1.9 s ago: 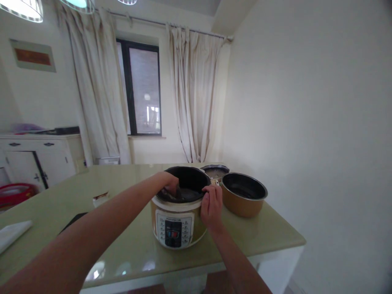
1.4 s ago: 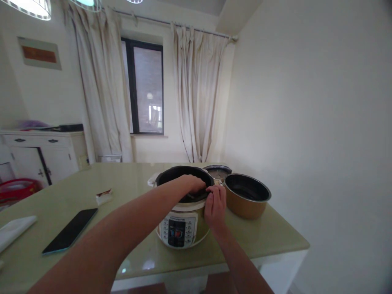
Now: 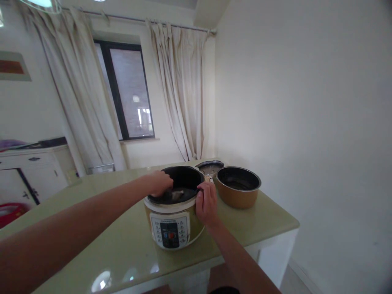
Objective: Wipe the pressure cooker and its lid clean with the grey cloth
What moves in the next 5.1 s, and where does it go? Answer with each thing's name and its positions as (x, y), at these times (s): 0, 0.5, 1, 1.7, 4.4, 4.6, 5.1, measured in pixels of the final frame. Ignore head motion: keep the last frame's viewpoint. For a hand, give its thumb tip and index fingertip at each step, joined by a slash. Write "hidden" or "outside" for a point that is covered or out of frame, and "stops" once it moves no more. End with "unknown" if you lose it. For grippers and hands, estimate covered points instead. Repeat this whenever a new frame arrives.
grey cloth: (171, 195) (192, 179) (162, 189) (173, 182) hidden (165, 195) (195, 179)
left hand: (160, 193)/(167, 193) (195, 175)/(196, 169) (163, 188)/(170, 182) (178, 171)/(181, 171) unknown

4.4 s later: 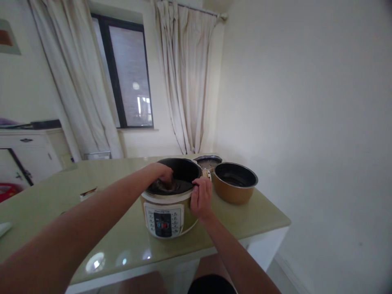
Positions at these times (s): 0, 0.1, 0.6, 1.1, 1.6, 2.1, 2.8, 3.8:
grey cloth: hidden (160, 187) (193, 172) (166, 188) (175, 191) (158, 185) (183, 184) hidden

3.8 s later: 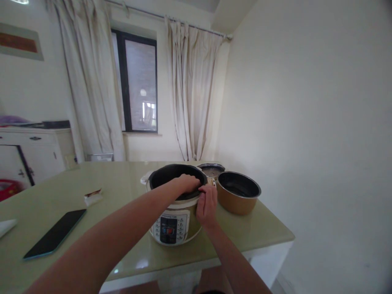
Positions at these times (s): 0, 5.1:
right hand: (203, 195)/(198, 192) (193, 174)/(190, 174)

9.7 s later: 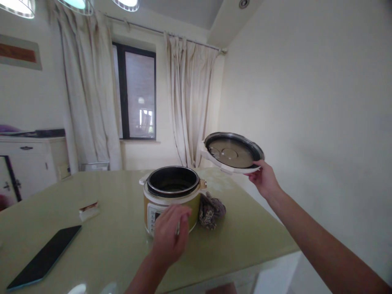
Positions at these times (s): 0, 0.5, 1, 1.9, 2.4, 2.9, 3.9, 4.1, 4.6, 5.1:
white pressure cooker lid: (233, 153) (171, 169) (172, 174) (172, 179) (172, 176) (174, 179) stops
right hand: (252, 163)/(254, 165) (202, 179)/(200, 182) (216, 183)/(212, 184) (204, 214)/(203, 206) (202, 216)/(200, 209) stops

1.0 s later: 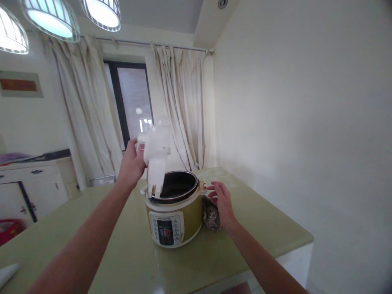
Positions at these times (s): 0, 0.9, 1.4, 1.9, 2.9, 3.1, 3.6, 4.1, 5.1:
gold and white pressure cooker body: (175, 214) (175, 214) (175, 214) (175, 214) (175, 214) (175, 214) (175, 214) (175, 214) (185, 216)
white pressure cooker lid: (168, 180) (171, 185) (171, 182) (174, 184) (172, 186) (171, 188) (171, 187) (172, 187) (180, 185)
right hand: (213, 183)/(210, 185) (207, 215)/(205, 207) (205, 218)/(202, 211) (206, 219)/(202, 213) (206, 219)/(202, 214) (206, 219)/(202, 214) (206, 219)/(202, 214) (205, 217)/(203, 212) (202, 197)/(207, 186)

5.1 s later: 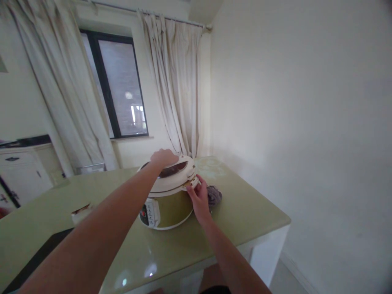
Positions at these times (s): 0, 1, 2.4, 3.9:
right hand: (188, 186)/(195, 175) (188, 203)/(194, 193) stops

